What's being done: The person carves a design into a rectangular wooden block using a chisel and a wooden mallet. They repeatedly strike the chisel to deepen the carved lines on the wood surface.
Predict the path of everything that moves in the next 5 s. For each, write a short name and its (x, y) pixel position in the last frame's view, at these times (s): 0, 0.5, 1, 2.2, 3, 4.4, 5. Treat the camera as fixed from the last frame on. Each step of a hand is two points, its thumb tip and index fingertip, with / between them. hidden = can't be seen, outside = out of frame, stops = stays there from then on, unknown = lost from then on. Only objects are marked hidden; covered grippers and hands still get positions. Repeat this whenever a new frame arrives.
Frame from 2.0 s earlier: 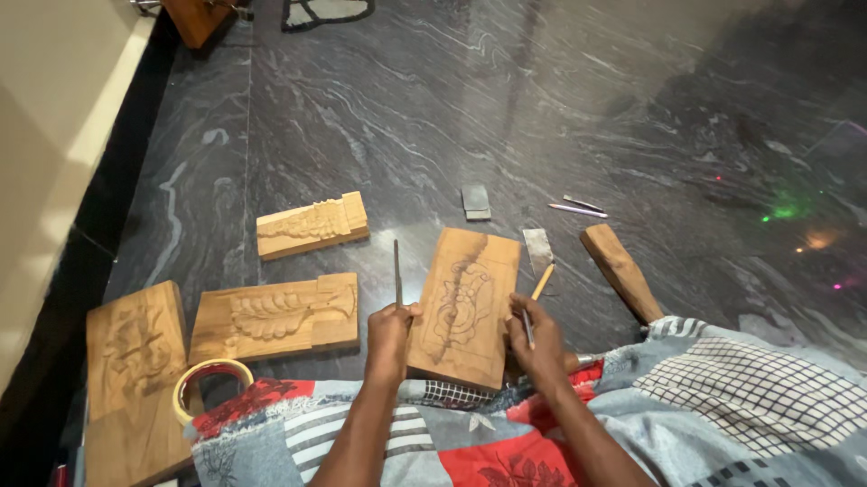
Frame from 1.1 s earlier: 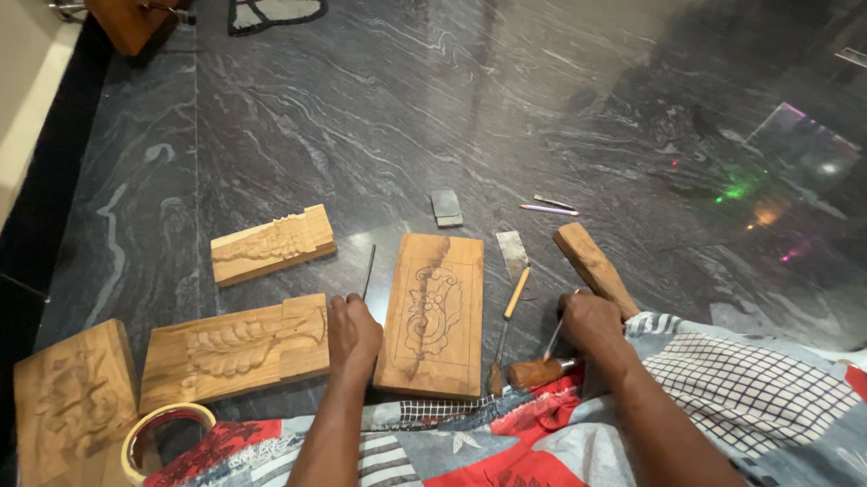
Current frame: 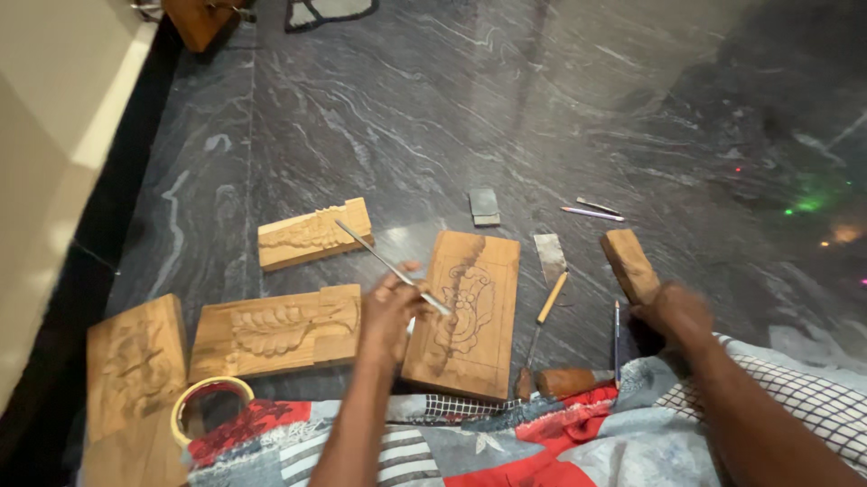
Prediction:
thin metal chisel: (393, 268) (416, 290) (408, 291) (413, 288) (483, 268) (423, 276) (425, 277)
wooden mallet: (637, 277) (729, 243) (782, 242) (698, 259) (709, 154) (703, 220) (708, 219)
left hand: (417, 288)/(417, 273) (446, 307)/(449, 314) (439, 299)/(446, 309) (445, 294)/(451, 304) (479, 293)/(470, 295) (452, 288)/(456, 310) (456, 291)/(460, 310)
right hand: (634, 312)/(661, 306) (689, 297)/(692, 288) (698, 307)/(720, 287) (643, 319)/(660, 291) (612, 225)/(662, 189) (634, 276)/(677, 235) (635, 276)/(680, 231)

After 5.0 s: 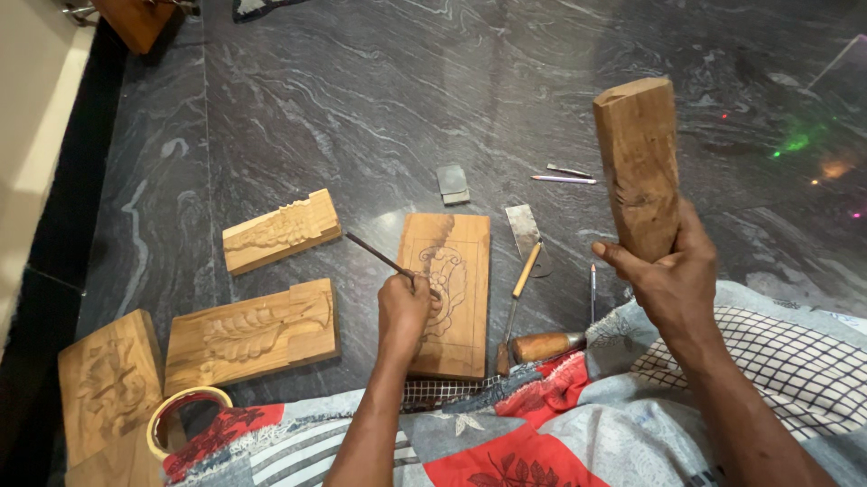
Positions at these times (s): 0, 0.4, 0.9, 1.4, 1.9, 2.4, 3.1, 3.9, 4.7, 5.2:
thin metal chisel: (390, 264) (394, 261) (449, 250) (444, 256) (397, 263) (421, 261) (394, 266) (401, 268) (416, 270) (414, 257)
wooden mallet: (642, 180) (636, 183) (722, 86) (577, 197) (610, 196) (646, 149) (600, 177) (589, 182) (559, 185) (583, 187)
left hand: (423, 275)/(430, 295) (423, 276)/(432, 293) (447, 274)/(440, 279) (447, 280)/(441, 280) (428, 276)/(435, 297) (437, 276)/(432, 287) (423, 278)/(428, 298) (429, 279)/(434, 303) (434, 279)/(434, 284) (435, 275)/(432, 292)
right hand: (597, 246)/(642, 193) (597, 250)/(637, 200) (608, 155)/(653, 130) (589, 256)/(617, 204) (603, 259)/(635, 220) (608, 226)/(666, 192) (584, 241)/(621, 206) (576, 249)/(611, 206) (558, 253)/(590, 203) (572, 254)/(605, 216)

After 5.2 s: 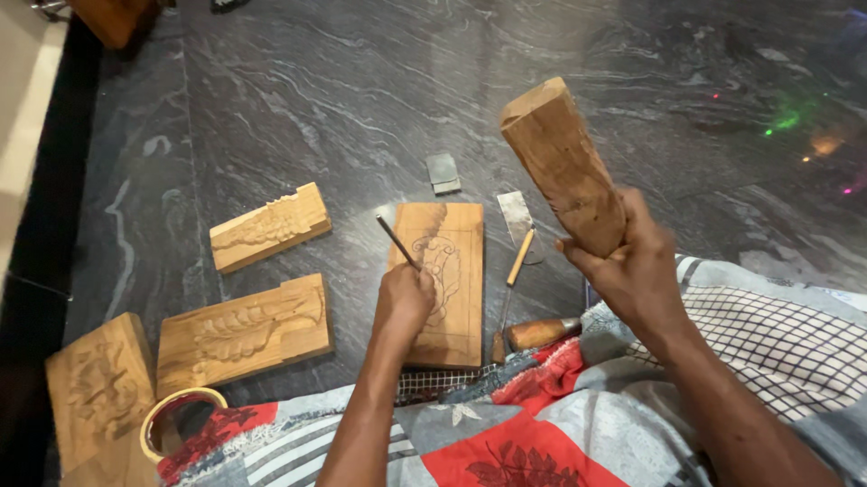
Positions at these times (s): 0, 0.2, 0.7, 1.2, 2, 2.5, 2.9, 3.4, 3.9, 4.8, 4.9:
thin metal chisel: (405, 253) (402, 257) (400, 258) (402, 259) (407, 247) (403, 254) (404, 255) (425, 258) (422, 264) (400, 267) (404, 266)
wooden mallet: (570, 176) (571, 175) (574, 175) (569, 176) (588, 165) (596, 160) (593, 163) (618, 132) (576, 180) (617, 166) (616, 166)
right hand: (562, 244)/(593, 205) (562, 244)/(593, 199) (562, 245)/(596, 198) (557, 242)/(589, 196) (563, 236)/(601, 201) (568, 234)/(608, 195) (566, 236)/(605, 204) (574, 214)/(625, 171) (549, 253)/(586, 204) (575, 244)/(613, 196) (574, 244)/(613, 192)

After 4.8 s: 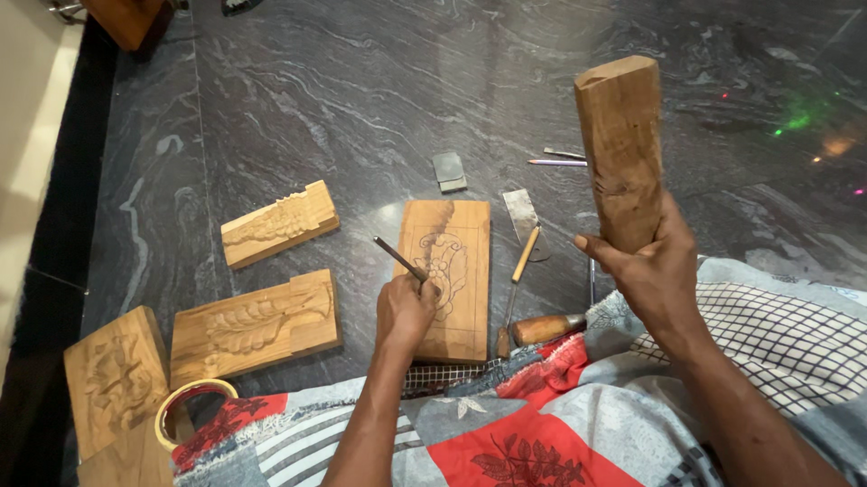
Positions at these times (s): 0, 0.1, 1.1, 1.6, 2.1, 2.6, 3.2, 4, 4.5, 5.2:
thin metal chisel: (406, 264) (410, 263) (386, 268) (405, 270) (431, 269) (408, 272) (398, 274) (424, 270) (412, 281) (398, 271)
wooden mallet: (623, 162) (622, 162) (594, 178) (587, 182) (614, 156) (571, 197) (589, 190) (607, 165) (532, 212) (566, 221)
right hand: (580, 240)/(619, 193) (580, 240)/(619, 189) (567, 252)/(608, 209) (571, 254)/(604, 220) (579, 237)/(630, 188) (563, 270)/(599, 232) (566, 266)/(602, 225) (576, 258)/(623, 206) (552, 284)/(580, 241) (553, 294)/(582, 260)

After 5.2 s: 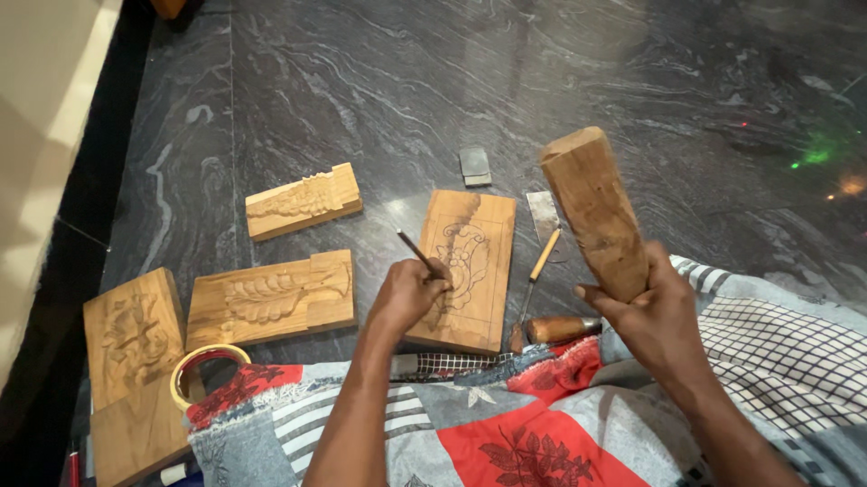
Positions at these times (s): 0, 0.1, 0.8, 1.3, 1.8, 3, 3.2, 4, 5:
thin metal chisel: (423, 257) (422, 254) (424, 251) (425, 251) (458, 264) (411, 249) (418, 250) (453, 257) (419, 253)
wooden mallet: (600, 219) (595, 222) (589, 226) (596, 220) (667, 162) (608, 214) (604, 217) (600, 212) (588, 229)
right hand: (581, 290)/(613, 259) (581, 291)/(611, 264) (578, 295)/(605, 264) (579, 293)/(610, 264) (612, 253)/(669, 213) (584, 286)/(620, 246) (582, 289)/(615, 254) (579, 281)/(613, 249) (581, 297)/(613, 269)

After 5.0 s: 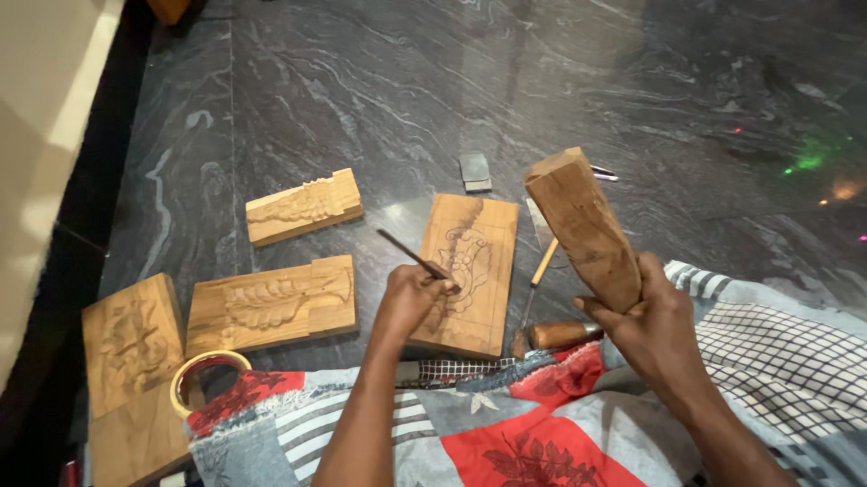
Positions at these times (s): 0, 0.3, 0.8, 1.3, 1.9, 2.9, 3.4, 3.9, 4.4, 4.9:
wooden block with drawn design: (465, 275) (465, 275) (465, 275) (465, 275) (458, 272) (438, 279) stops
thin metal chisel: (419, 258) (425, 255) (440, 258) (461, 279) (365, 262) (397, 263) (416, 262) (420, 263) (457, 279) (378, 263)
wooden mallet: (587, 235) (578, 239) (578, 236) (525, 259) (532, 244) (604, 224) (615, 231) (607, 231) (522, 237) (585, 240)
left hand: (447, 284)/(448, 282) (446, 281)/(452, 286) (447, 288)/(455, 288) (456, 286)/(461, 278) (410, 268)/(412, 266) (427, 281)/(429, 282) (438, 285)/(436, 282) (442, 286)/(440, 280) (446, 295)/(451, 290) (419, 276)/(421, 271)
right hand: (580, 303)/(612, 274) (578, 305)/(606, 273) (574, 298)/(603, 275) (575, 297)/(577, 254) (506, 299)/(520, 281) (558, 284)/(575, 268) (569, 288)/(585, 274) (559, 288)/(582, 270) (571, 280)/(573, 226) (564, 311)/(595, 274)

